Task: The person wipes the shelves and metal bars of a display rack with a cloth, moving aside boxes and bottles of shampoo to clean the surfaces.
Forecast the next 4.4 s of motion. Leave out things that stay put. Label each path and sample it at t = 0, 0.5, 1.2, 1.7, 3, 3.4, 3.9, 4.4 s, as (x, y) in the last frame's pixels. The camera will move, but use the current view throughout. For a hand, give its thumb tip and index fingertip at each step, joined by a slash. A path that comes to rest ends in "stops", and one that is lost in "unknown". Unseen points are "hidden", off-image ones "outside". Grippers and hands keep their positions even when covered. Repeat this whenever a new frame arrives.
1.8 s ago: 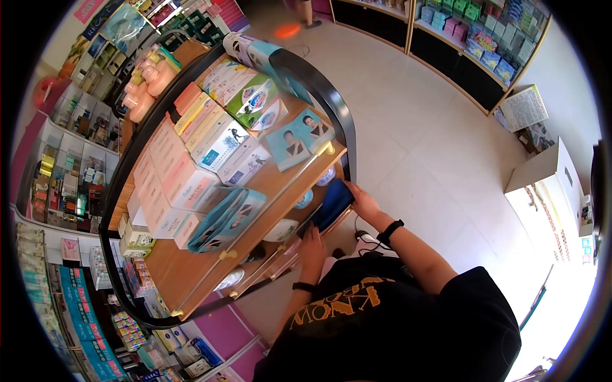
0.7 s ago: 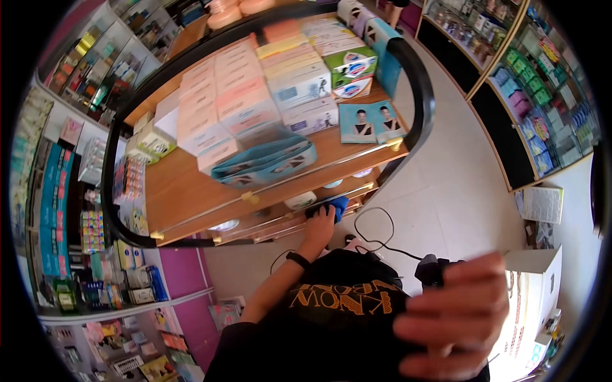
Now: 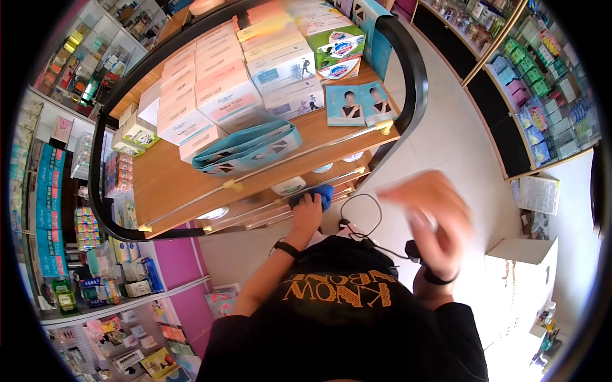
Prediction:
blue cleaning cloth: (318, 196) (362, 198) (326, 188) (299, 202) (316, 191) (292, 202) (336, 187) (352, 186)
left hand: (316, 201)/(315, 197) (353, 198)/(347, 188) (305, 218)/(311, 204) (284, 229)/(284, 218) (288, 208)/(286, 199) (266, 218)/(262, 210) (309, 212)/(306, 203) (331, 206)/(329, 198)
right hand: (402, 204)/(389, 193) (357, 220)/(366, 187) (367, 179)/(349, 167) (333, 190)/(316, 181) (347, 183)/(337, 175) (321, 193)/(312, 186) (365, 182)/(353, 171) (377, 184)/(367, 171)

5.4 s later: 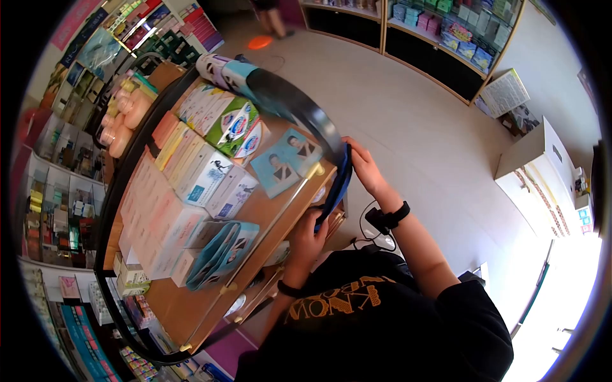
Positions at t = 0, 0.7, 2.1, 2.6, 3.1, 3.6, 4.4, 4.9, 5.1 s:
blue cleaning cloth: (338, 186) (340, 200) (344, 179) (346, 183) (346, 181) (347, 130) (346, 153) (342, 126) (347, 134)
left hand: (326, 218)/(321, 210) (328, 217)/(321, 209) (333, 192)/(319, 182) (339, 200)/(329, 196) (335, 195)/(320, 189) (358, 186)/(350, 187) (343, 167)/(341, 177) (339, 159)/(344, 159) (341, 164)/(347, 167)
right hand: (351, 146)/(338, 139) (336, 164)/(331, 166) (351, 173)/(334, 170) (348, 166)/(333, 168) (342, 163)/(326, 165) (338, 89)/(332, 90) (344, 122)/(330, 131) (322, 111)/(313, 106) (333, 120)/(323, 118)

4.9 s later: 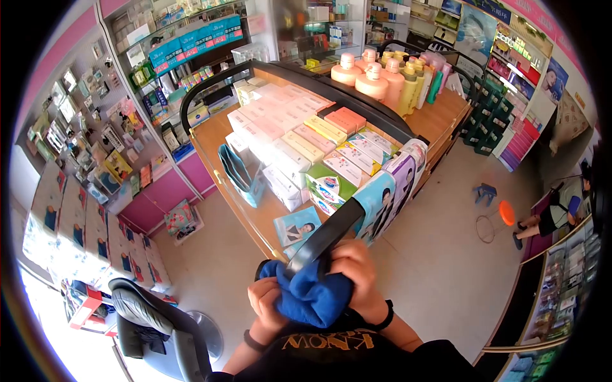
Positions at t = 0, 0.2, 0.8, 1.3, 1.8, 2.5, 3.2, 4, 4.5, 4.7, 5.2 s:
blue cleaning cloth: (310, 294) (309, 298) (340, 300) (412, 207) (393, 216) (412, 228) (430, 221) (434, 205) (400, 206) (391, 213) (383, 232)
left hand: (292, 286)/(281, 288) (294, 288)/(282, 291) (323, 295)/(310, 303) (385, 243)/(407, 220) (378, 229)/(377, 214) (402, 252)/(403, 233) (407, 192)/(398, 205) (410, 229)/(401, 225) (377, 234)/(382, 212) (366, 236)/(367, 217) (364, 251)/(364, 238)
right hand: (319, 276)/(327, 269) (315, 287)/(317, 277) (375, 292)/(371, 291) (433, 181)/(438, 166) (406, 201)/(408, 187) (417, 214)/(411, 206) (434, 215)/(432, 207) (440, 190)/(439, 181) (415, 187)/(411, 178) (410, 198)/(403, 190) (404, 216)/(394, 208)

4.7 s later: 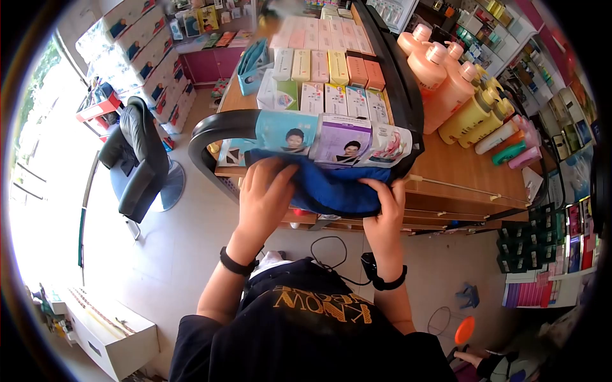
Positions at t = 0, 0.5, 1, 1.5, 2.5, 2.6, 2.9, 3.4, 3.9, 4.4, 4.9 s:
blue cleaning cloth: (328, 186) (318, 204) (310, 206) (306, 229) (407, 209) (397, 210) (395, 203) (442, 205) (467, 204) (475, 212) (470, 209)
left hand: (285, 181)/(295, 163) (286, 202)/(293, 188) (282, 215)/(284, 207) (281, 236)/(283, 231) (361, 247)/(370, 229) (361, 247)/(371, 230) (365, 236)/(371, 217) (409, 233)/(423, 218) (443, 239)/(456, 225) (454, 233)/(457, 224) (436, 223)/(442, 209)
right hand: (368, 199)/(363, 179) (355, 214)/(349, 195) (341, 213)/(339, 196) (335, 226)/(329, 215) (433, 221)/(436, 198) (421, 216)/(425, 192) (415, 213)/(423, 188) (455, 214)/(470, 194) (475, 215)/(485, 200) (485, 219)/(491, 207) (493, 217)/(498, 202)

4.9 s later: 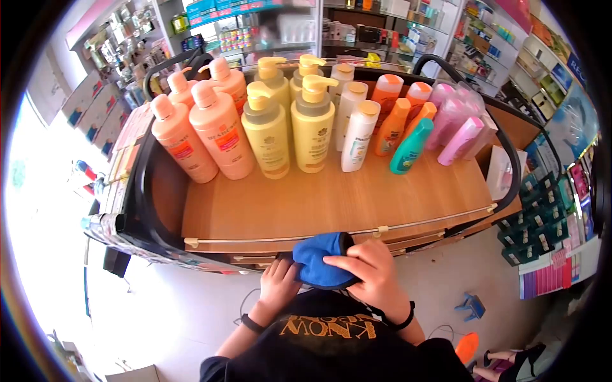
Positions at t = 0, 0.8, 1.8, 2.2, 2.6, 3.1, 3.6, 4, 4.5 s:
blue cleaning cloth: (321, 260) (329, 237) (319, 241) (342, 240) (389, 230) (311, 233) (311, 234) (330, 230) (322, 232)
left hand: (298, 275)/(297, 259) (291, 260)/(280, 229) (276, 259)/(274, 236) (308, 253)/(312, 223) (361, 244)/(366, 224) (285, 237)/(274, 228) (286, 239)/(274, 227) (324, 234)/(309, 222) (307, 242)/(293, 226)
right hand: (344, 273)/(328, 257) (388, 235)/(379, 222) (352, 249)/(341, 226) (367, 246)/(363, 221) (410, 229)/(414, 215) (333, 243)/(336, 226) (340, 241)/(344, 226) (337, 242)/(344, 226) (334, 240)/(339, 223)

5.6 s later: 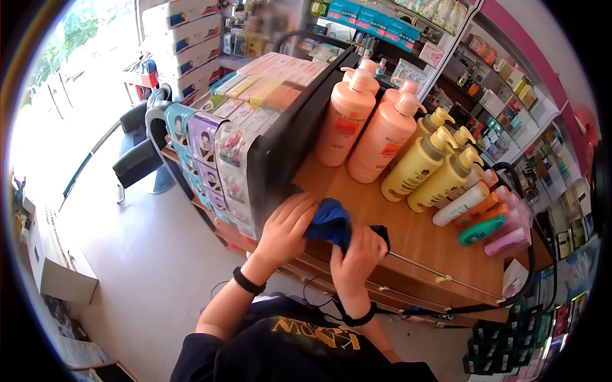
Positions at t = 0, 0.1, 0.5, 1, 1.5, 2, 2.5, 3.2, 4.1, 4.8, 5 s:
blue cleaning cloth: (330, 223) (322, 219) (323, 221) (389, 251) (422, 264) (387, 250) (356, 237) (410, 262) (369, 247) (439, 275) (450, 277)
left hand: (302, 224)/(316, 203) (299, 227)/(314, 205) (310, 226)/(311, 207) (383, 257)/(382, 240) (407, 274)/(417, 255) (358, 254)/(372, 234) (338, 237)/(341, 217) (392, 266)/(406, 247) (346, 244)/(353, 220) (409, 278)/(427, 256) (425, 285)/(449, 265)
right hand: (336, 241)/(350, 224) (326, 238)/(340, 219) (327, 248)/(341, 218) (389, 271)/(402, 251) (415, 278)/(429, 263) (391, 268)/(409, 248) (365, 261)/(378, 237) (411, 282)/(426, 261) (380, 266)/(395, 244) (452, 292)/(459, 273) (455, 287)/(466, 272)

